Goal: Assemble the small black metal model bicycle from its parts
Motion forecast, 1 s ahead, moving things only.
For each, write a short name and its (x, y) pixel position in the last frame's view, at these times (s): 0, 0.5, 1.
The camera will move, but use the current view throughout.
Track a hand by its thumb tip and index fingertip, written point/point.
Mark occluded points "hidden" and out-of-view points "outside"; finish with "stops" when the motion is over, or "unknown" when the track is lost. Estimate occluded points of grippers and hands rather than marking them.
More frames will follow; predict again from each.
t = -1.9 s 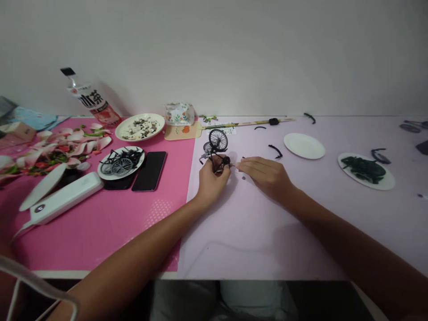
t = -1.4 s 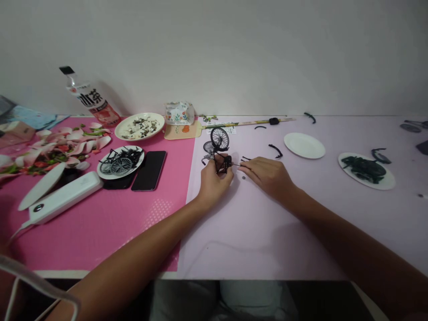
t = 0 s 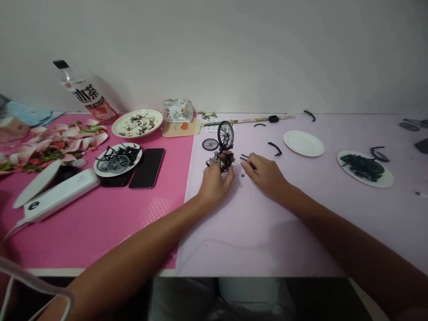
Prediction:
right hand: (242, 162)/(251, 171) (240, 166)/(241, 171) (243, 161)/(242, 171)

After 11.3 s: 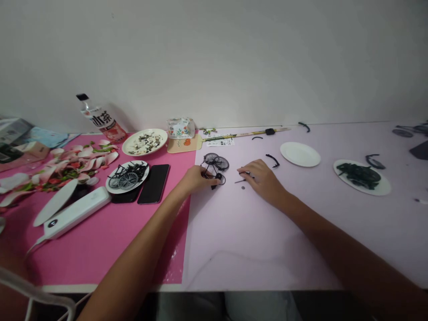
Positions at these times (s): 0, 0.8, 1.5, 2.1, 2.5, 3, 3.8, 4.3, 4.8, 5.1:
black model bicycle frame with wheel: (212, 169) (219, 162) (226, 164) (215, 156) (199, 151) (207, 154) (216, 159) (219, 163) (220, 162) (224, 165)
left hand: (222, 183)/(212, 181) (233, 175)/(228, 170) (240, 183)/(235, 171) (229, 169)/(225, 169) (212, 161)/(207, 156) (216, 165)/(212, 157) (228, 171)/(225, 163) (231, 174)/(227, 168) (232, 175)/(229, 168) (239, 178)/(235, 173)
right hand: (242, 174)/(236, 173) (237, 176)/(233, 174) (237, 176)/(232, 173) (237, 178)/(226, 169) (229, 184)/(225, 185) (219, 175)/(217, 177) (235, 181)/(235, 182) (237, 182)/(234, 185) (237, 175)/(235, 178) (240, 171)/(238, 173)

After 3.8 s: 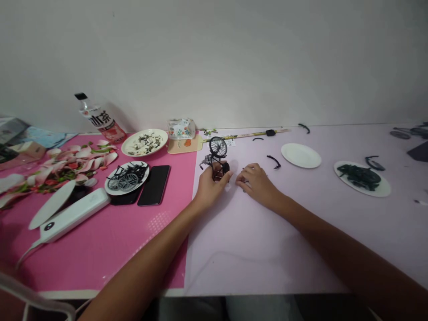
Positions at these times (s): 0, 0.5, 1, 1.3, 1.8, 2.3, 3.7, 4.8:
black model bicycle frame with wheel: (217, 160) (220, 163) (221, 163) (226, 166) (228, 166) (229, 166) (231, 167) (219, 164)
left hand: (231, 172)/(227, 164) (233, 175)/(229, 170) (235, 176)/(230, 170) (241, 179)/(237, 175) (242, 181)/(239, 175) (243, 181)/(240, 174) (245, 183)/(241, 176) (234, 174)/(230, 169)
right hand: (237, 182)/(237, 184) (239, 183)/(235, 186) (239, 176)/(237, 179) (242, 173)/(241, 175) (241, 175)/(241, 174) (240, 174)/(240, 175) (241, 173)/(243, 172) (230, 219)/(232, 227)

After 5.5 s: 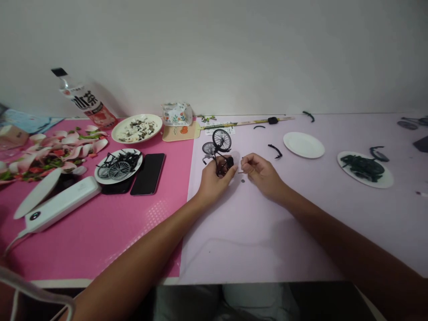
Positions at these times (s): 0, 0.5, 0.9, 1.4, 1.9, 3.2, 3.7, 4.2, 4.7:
black model bicycle frame with wheel: (221, 152) (228, 157) (229, 156) (230, 156) (225, 154) stops
small black-handled screwdriver: (250, 172) (250, 172) (250, 172) (250, 172) (250, 172) (250, 163) (244, 163) (249, 167) (245, 166)
left hand: (237, 167)/(232, 160) (245, 172)/(240, 166) (244, 173)/(240, 167) (245, 174)/(242, 165) (240, 170)/(236, 161) (237, 168)/(233, 159) (236, 167)/(233, 160) (238, 170)/(233, 161) (235, 168)/(230, 160)
right hand: (241, 164)/(243, 169) (242, 166)/(242, 168) (240, 165)/(243, 164) (240, 166)/(243, 164) (247, 165)/(246, 167) (247, 163)/(243, 165) (246, 165)/(238, 166) (244, 165)/(250, 176) (242, 170)/(241, 167)

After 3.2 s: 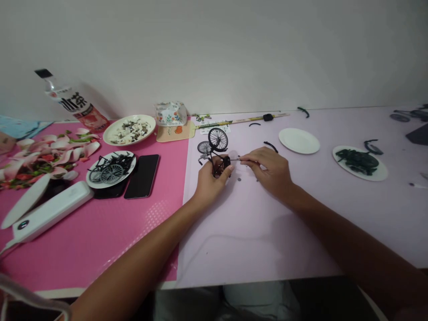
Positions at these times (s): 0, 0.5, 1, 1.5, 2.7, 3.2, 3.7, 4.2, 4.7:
right hand: (242, 161)/(238, 163) (242, 163)/(234, 165) (239, 163)/(246, 174) (238, 168)/(237, 165) (237, 166)/(244, 170) (237, 162)/(245, 171) (235, 162)/(241, 177) (242, 154)/(242, 172) (238, 159)/(233, 162)

